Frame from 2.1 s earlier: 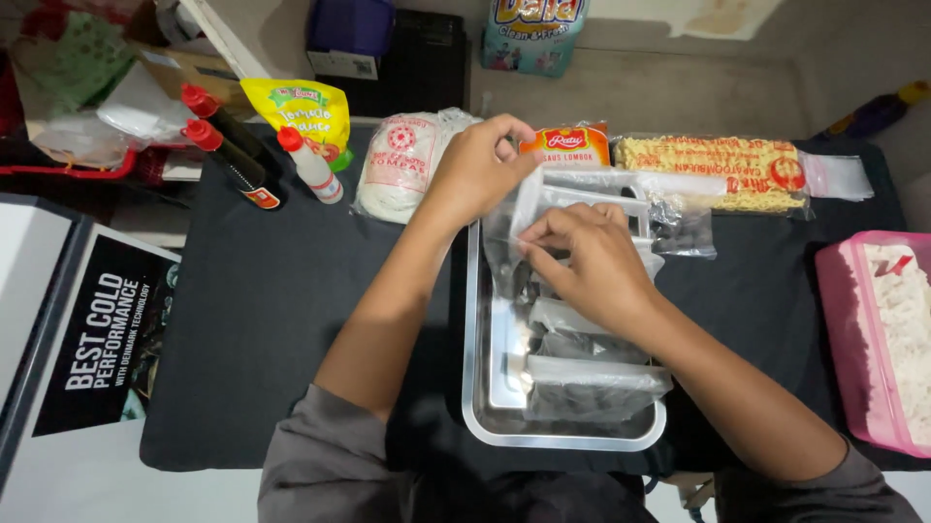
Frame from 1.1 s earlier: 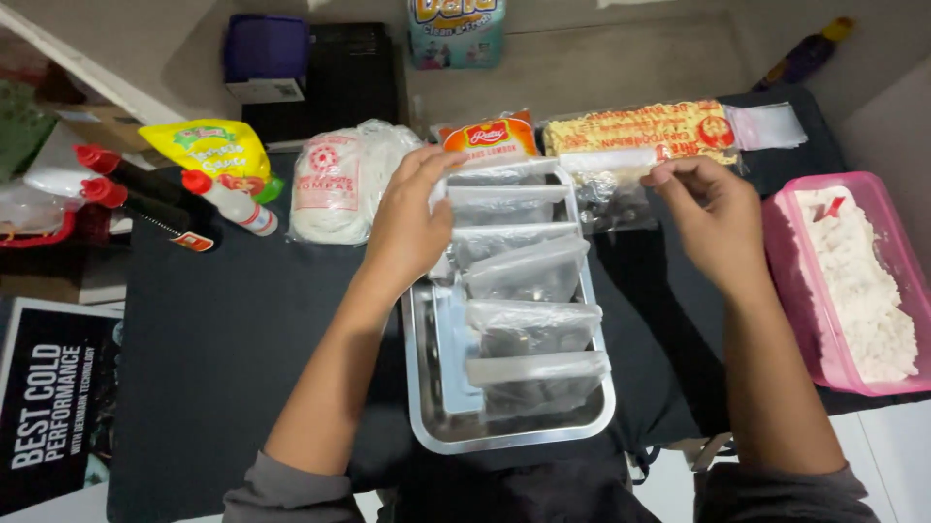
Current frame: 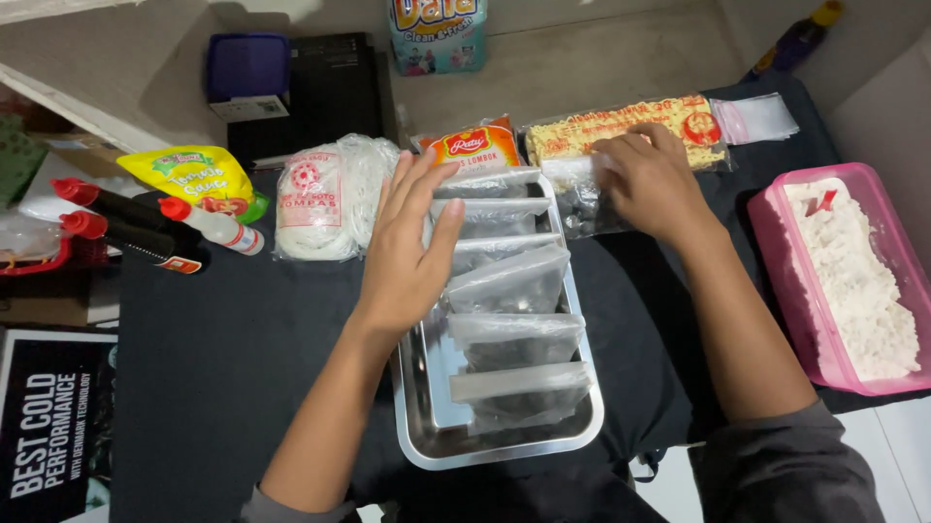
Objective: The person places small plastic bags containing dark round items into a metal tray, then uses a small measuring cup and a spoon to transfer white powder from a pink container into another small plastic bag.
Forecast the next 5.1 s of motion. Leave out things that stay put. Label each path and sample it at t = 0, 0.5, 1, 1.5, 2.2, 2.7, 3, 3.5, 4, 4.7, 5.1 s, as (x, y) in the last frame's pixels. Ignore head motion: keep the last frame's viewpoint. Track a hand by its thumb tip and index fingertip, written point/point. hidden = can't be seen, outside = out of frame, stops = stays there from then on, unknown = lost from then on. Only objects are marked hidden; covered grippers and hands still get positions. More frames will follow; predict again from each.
clear bag of dark round items: (585, 195) (634, 199) (546, 303) (512, 320) (414, 385) (399, 368) (415, 371) (416, 374) (399, 369) stops
left hand: (458, 206)/(457, 166) (412, 232)/(432, 226) (510, 266)/(544, 264) (474, 282)/(496, 256) (428, 303)/(439, 315) (434, 332)/(419, 301) (418, 334)/(438, 308) (448, 358)/(448, 331) (429, 254)/(410, 215) (377, 303)/(381, 275) (393, 301)/(390, 265)
right hand: (605, 181)/(596, 153) (664, 193)/(665, 197) (614, 257)/(588, 259) (584, 287)/(570, 299) (440, 409)/(430, 347) (430, 399)/(426, 371) (434, 414)/(431, 379) (473, 406)/(463, 367) (528, 291)/(521, 257) (603, 282)/(565, 250) (604, 298)/(573, 259)

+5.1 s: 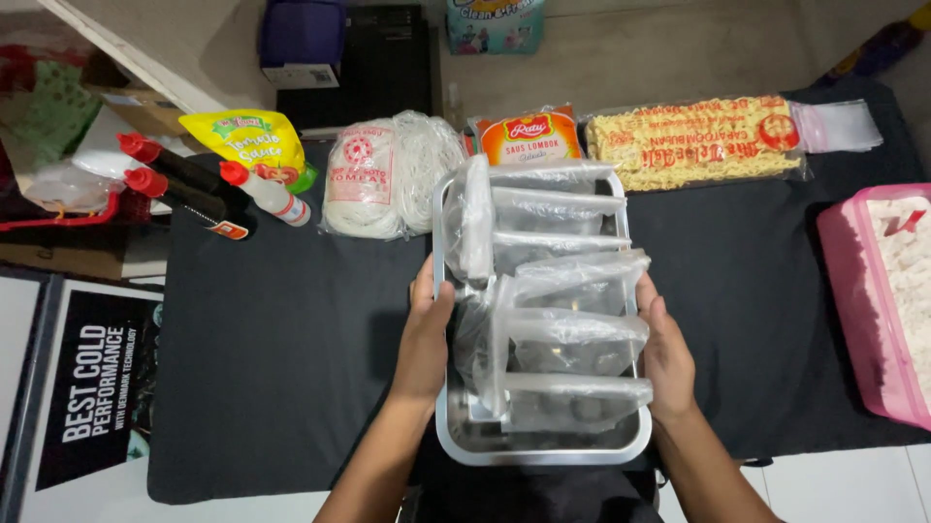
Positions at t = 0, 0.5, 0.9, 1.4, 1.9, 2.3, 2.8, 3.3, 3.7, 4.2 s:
metal tray: (540, 311) (544, 326) (539, 321) (492, 305) (398, 323) (304, 325) (283, 322) (290, 314) (273, 317) (260, 309)
white digital kitchen scale: hidden hidden hidden hidden (499, 345) (499, 345) (499, 345) (499, 345) (499, 345) (514, 321)
left hand: (447, 282)/(441, 244) (447, 304)/(435, 263) (434, 293)/(432, 252) (362, 326)/(352, 286) (328, 428)/(296, 382) (278, 418)/(230, 394) (247, 409)/(217, 392) (257, 391)/(246, 401) (249, 389)/(255, 427) (514, 328)/(489, 241)
right hand: (663, 298)/(629, 255) (677, 315)/(645, 268) (682, 308)/(632, 259) (645, 391)/(611, 367) (570, 269)/(539, 254) (416, 285)/(406, 241) (383, 282)/(375, 239) (376, 274)/(384, 233) (398, 262)/(395, 219) (527, 270)/(531, 219)

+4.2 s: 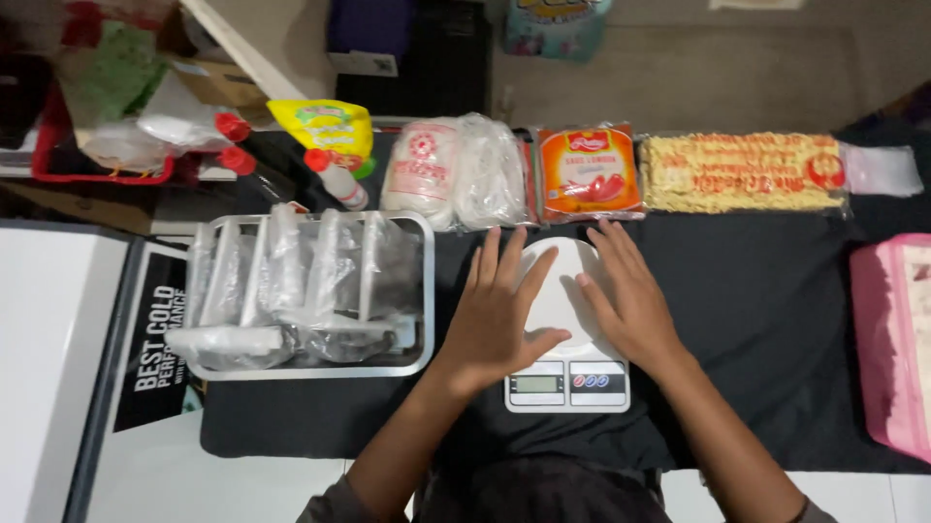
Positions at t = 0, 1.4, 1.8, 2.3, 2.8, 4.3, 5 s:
white digital kitchen scale: (567, 325) (497, 330) (502, 338) (495, 327) stops
pink container of white powder: (899, 343) (899, 343) (899, 343) (899, 343) (899, 343) (615, 334) (600, 331)
left hand: (563, 330)/(553, 249) (503, 361)/(508, 255) (521, 355)/(514, 251) (611, 317)/(614, 272) outside/(870, 294) (586, 331)/(569, 270) (558, 328)/(548, 271)
right hand: (580, 278)/(588, 231) (507, 309)/(519, 255) (536, 326)/(541, 268) (606, 317)/(601, 271) outside (680, 349)/(670, 312) (652, 342)/(645, 309)

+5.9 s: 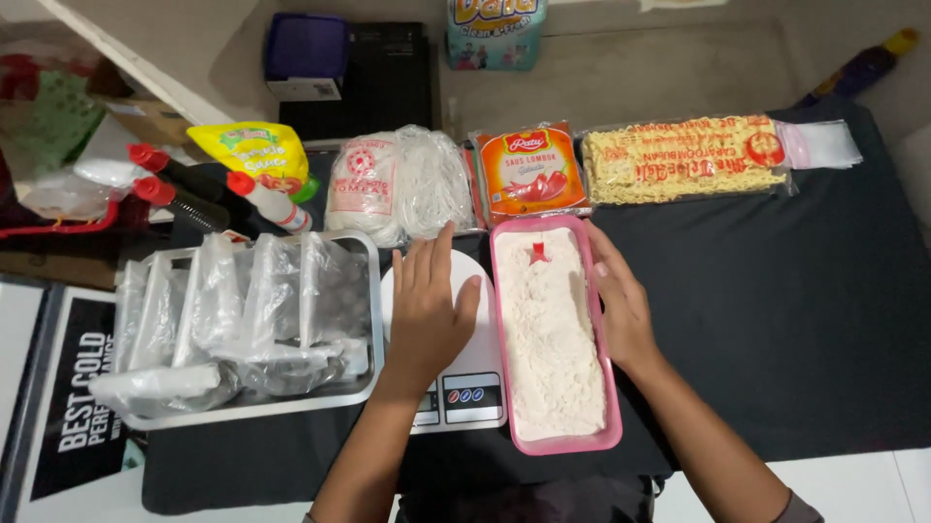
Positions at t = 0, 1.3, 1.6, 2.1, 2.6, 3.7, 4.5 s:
small clear zip bag: hidden (828, 140) (829, 141) (660, 235) (554, 280) (559, 298) (587, 290)
left hand: (475, 277)/(452, 227) (479, 283)/(472, 245) (480, 284)/(473, 247) (496, 293)/(501, 264) (543, 304)/(538, 306) (559, 321)/(561, 322) (536, 316)/(555, 299)
right hand: (598, 266)/(588, 227) (813, 164)/(804, 151) (868, 143)/(862, 132) (709, 215)/(695, 214) (544, 318)/(575, 236) (546, 329)/(560, 260) (571, 312)/(572, 250)

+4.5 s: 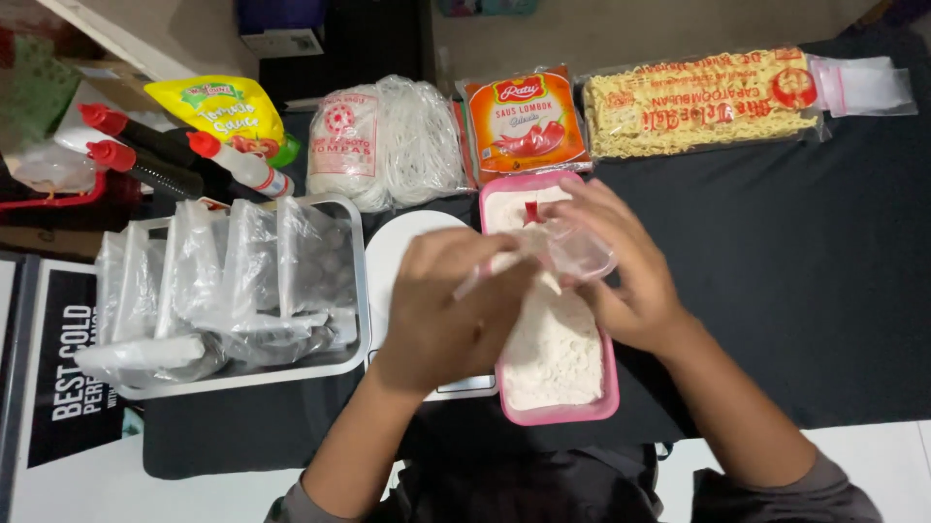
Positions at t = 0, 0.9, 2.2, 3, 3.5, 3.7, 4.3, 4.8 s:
small clear zip bag: (576, 253) (601, 241) (627, 258) (606, 260) (646, 219) (657, 201) (595, 245) (605, 241)
small red plastic spoon: (531, 214) hidden (529, 250) (516, 244) stops
left hand: (518, 283)/(535, 263) (527, 226)/(512, 235) (524, 247)/(513, 253) (508, 239)/(495, 248) (515, 247)/(502, 257) (504, 240)/(492, 254) stops
right hand: (559, 277)/(559, 208) (579, 274)/(594, 194) (598, 297)/(627, 207) (585, 299)/(607, 208) (695, 227)/(631, 160) (718, 198)/(628, 136) (576, 284)/(581, 198) (585, 278)/(599, 199)

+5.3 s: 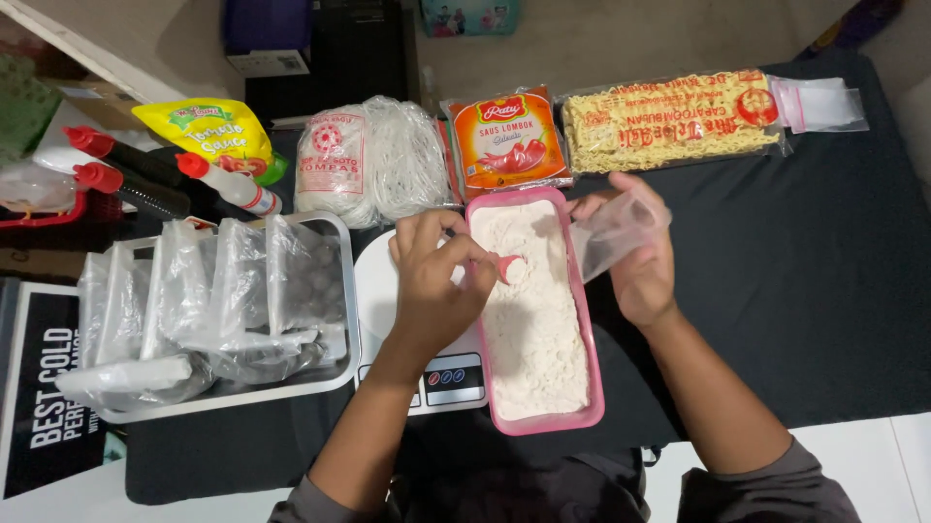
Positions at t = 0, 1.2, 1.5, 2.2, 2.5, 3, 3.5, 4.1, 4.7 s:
small clear zip bag: (617, 232) (574, 259) (568, 271) (604, 225) (610, 245) (623, 248) (615, 246) (586, 262) (592, 268)
small red plastic spoon: (505, 266) (571, 275) (569, 275) (490, 242) (502, 255) (492, 246) (484, 247) (517, 258) (589, 255)
left hand: (489, 260)/(477, 275) (572, 266)/(567, 262) (553, 284)/(562, 272) (458, 237)/(454, 246) (493, 251)/(485, 263) (467, 240)/(458, 257) (451, 239)/(443, 264) (474, 240)/(466, 267) (567, 268)/(581, 266)
right hand: (652, 254)/(617, 173) (560, 288)/(559, 220) (555, 298)/(545, 231) (625, 246)/(597, 172) (610, 277)/(596, 198) (649, 273)/(608, 195) (648, 271)/(611, 188) (572, 297)/(578, 218) (575, 302)/(569, 233)

